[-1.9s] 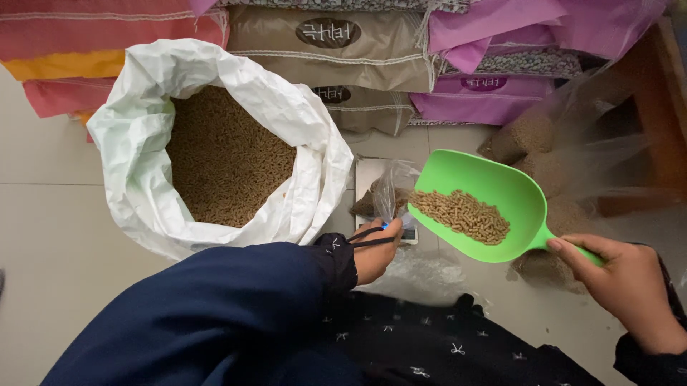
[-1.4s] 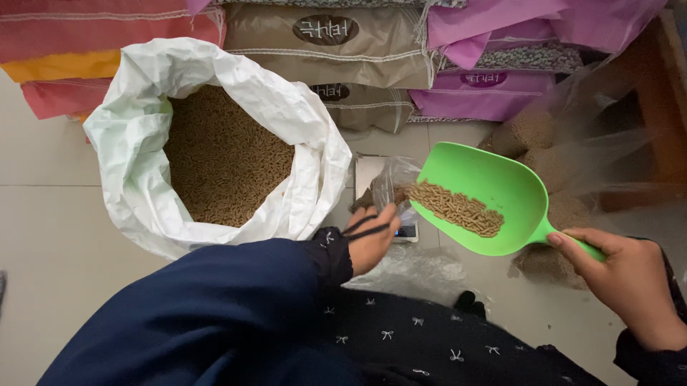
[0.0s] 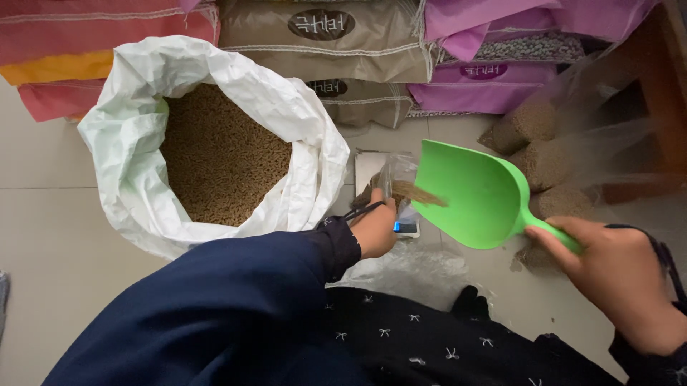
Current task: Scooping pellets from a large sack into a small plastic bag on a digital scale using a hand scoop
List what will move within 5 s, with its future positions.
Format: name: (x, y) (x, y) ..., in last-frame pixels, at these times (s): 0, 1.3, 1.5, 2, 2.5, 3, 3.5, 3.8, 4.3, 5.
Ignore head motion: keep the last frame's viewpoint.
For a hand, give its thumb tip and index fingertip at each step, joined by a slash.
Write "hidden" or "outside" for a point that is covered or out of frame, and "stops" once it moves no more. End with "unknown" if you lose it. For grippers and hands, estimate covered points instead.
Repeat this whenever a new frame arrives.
green plastic scoop: (478, 197) (482, 115) (401, 115) (254, 159) (226, 168) (223, 145) (257, 137) (264, 140) (318, 107) (509, 185)
left hand: (383, 229)/(387, 211) (263, 198)/(278, 154) (170, 193)/(154, 160) (172, 204)/(158, 170) (174, 201)/(163, 182) (172, 201)/(160, 184) (170, 202)/(159, 182) (173, 201)/(160, 178) (181, 190)/(160, 159) (404, 211)/(418, 199)
right hand: (540, 233)/(559, 222) (584, 209)/(574, 191) (499, 209)/(498, 184) (284, 188)/(303, 185) (249, 189)/(262, 185) (253, 183)/(259, 176) (321, 181)/(323, 175) (339, 174)/(333, 179) (429, 158)/(429, 184) (587, 247)/(582, 250)

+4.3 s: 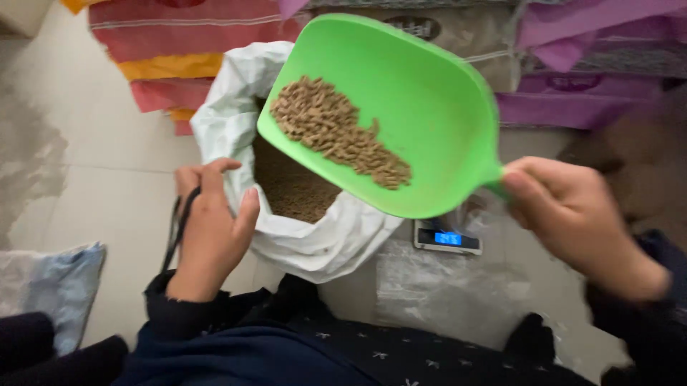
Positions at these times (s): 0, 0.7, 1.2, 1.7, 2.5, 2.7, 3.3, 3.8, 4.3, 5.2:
green plastic scoop: (389, 118) (598, 212) (571, 226) (564, 223) (574, 219) (573, 218) (572, 216) (568, 218) (567, 219) (620, 156)
left hand: (251, 195)/(235, 164) (470, 231)/(486, 220) (453, 220)/(453, 217) (455, 220)/(456, 217) (454, 219)/(451, 216) (453, 218)/(453, 214) (454, 219)/(455, 214) (454, 218)/(454, 215) (456, 219)/(456, 215) (354, 226)/(363, 195)
right hand: (511, 179)/(506, 208) outside (674, 300)/(678, 287) (662, 291)/(672, 278) (666, 286)/(680, 276) (664, 283)/(682, 274) (660, 278)/(682, 271) (656, 278)/(680, 271) (652, 275)/(682, 269) (671, 246)/(656, 245)

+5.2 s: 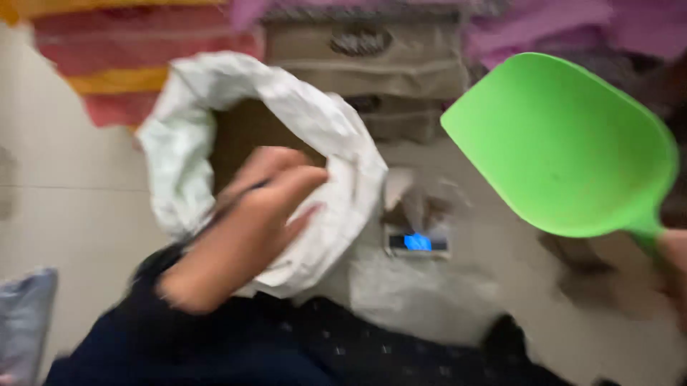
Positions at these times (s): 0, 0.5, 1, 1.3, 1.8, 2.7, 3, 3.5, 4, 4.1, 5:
green plastic scoop: (569, 148) (311, 169) (267, 158) (250, 167) (256, 157) (272, 131) (321, 135) (371, 136) (577, 196) (580, 209) (537, 224)
left hand: (315, 213)/(321, 180) (210, 208)/(200, 167) (201, 204)/(203, 187) (209, 197)/(212, 189) (210, 200)/(209, 190) (210, 196)/(206, 182) (210, 201)/(202, 179) (207, 201)/(201, 181) (345, 213)/(348, 213) (374, 204)/(368, 207) (412, 241)/(409, 240)
right hand: (613, 229)/(602, 230) (379, 224)/(377, 190) (297, 187)/(308, 177) (270, 194)/(281, 188) (284, 184)/(294, 181) (317, 186)/(317, 178) (380, 205)/(382, 201) (457, 215)/(452, 208) outside/(673, 286) (683, 286)/(669, 294) (629, 284)/(637, 279)

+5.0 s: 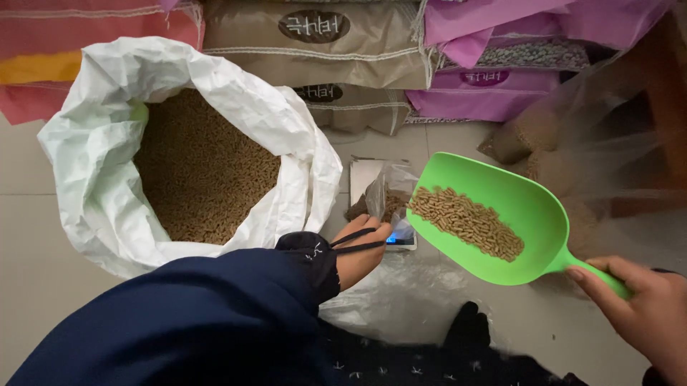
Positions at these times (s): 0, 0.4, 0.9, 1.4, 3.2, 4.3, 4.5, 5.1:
green plastic scoop: (495, 221) (492, 213) (484, 213) (487, 211) (465, 102) (221, 180) (227, 185) (214, 157)
left hand: (376, 248)/(373, 246) (371, 245)/(373, 236) (380, 247)/(381, 244) (380, 245)/(385, 240) (102, 237)/(75, 194) (170, 275)/(166, 270) (178, 271)/(169, 269) (187, 270)/(183, 263)
right hand: (579, 275)/(585, 269) (571, 266)/(583, 259) (564, 265)/(580, 260) (565, 262)/(580, 254) (513, 279)/(511, 229) (258, 184)/(255, 162) (260, 205)/(272, 190) (270, 209)/(275, 191)

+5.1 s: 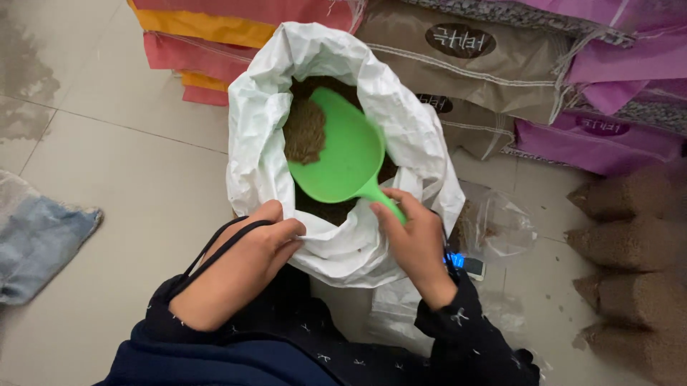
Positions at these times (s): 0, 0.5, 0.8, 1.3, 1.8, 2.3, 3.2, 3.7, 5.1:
green plastic scoop: (338, 149) (409, 131) (380, 138) (568, 198) (601, 278) (584, 279) (576, 279) (575, 276) (584, 271)
left hand: (298, 248)/(295, 241) (298, 247)/(296, 241) (298, 247)/(296, 236) (292, 248)/(292, 235) (287, 244)/(288, 234) (419, 289)/(420, 286) (445, 266)/(446, 262) (449, 268)/(457, 262) (443, 263)/(452, 252)
right hand: (376, 211)/(382, 194) (453, 217)/(456, 212) (448, 219)/(446, 216) (685, 308)/(657, 301) outside (679, 375)/(685, 364) (662, 368)/(676, 356) (666, 363)/(683, 356) (671, 356)/outside

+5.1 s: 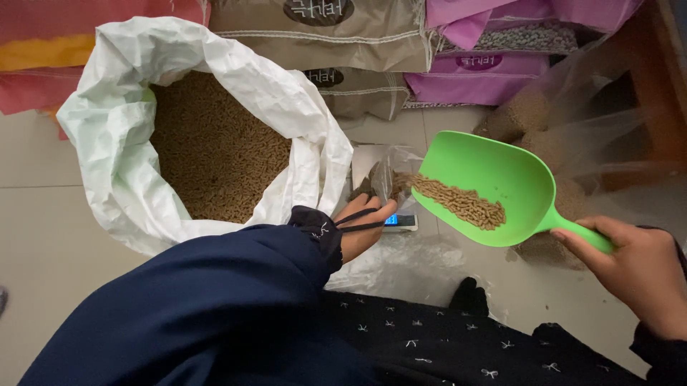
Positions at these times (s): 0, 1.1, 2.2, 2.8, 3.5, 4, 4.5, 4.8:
green plastic scoop: (489, 190) (490, 197) (530, 146) (232, 145) (245, 143) (240, 165) (227, 143) (243, 132)
left hand: (374, 221)/(380, 209) (379, 222)/(382, 216) (209, 195)/(217, 176) (145, 205)/(105, 154) (148, 202)/(147, 184) (158, 200)/(156, 181) (157, 200)/(156, 181) (153, 200)/(150, 181)
right hand: (564, 238)/(580, 228) (564, 242)/(587, 235) (627, 224)/(610, 224) (300, 190)/(307, 168) (274, 148)/(298, 156) (271, 191)/(283, 183) (277, 192)/(285, 181) (314, 190)/(319, 176)

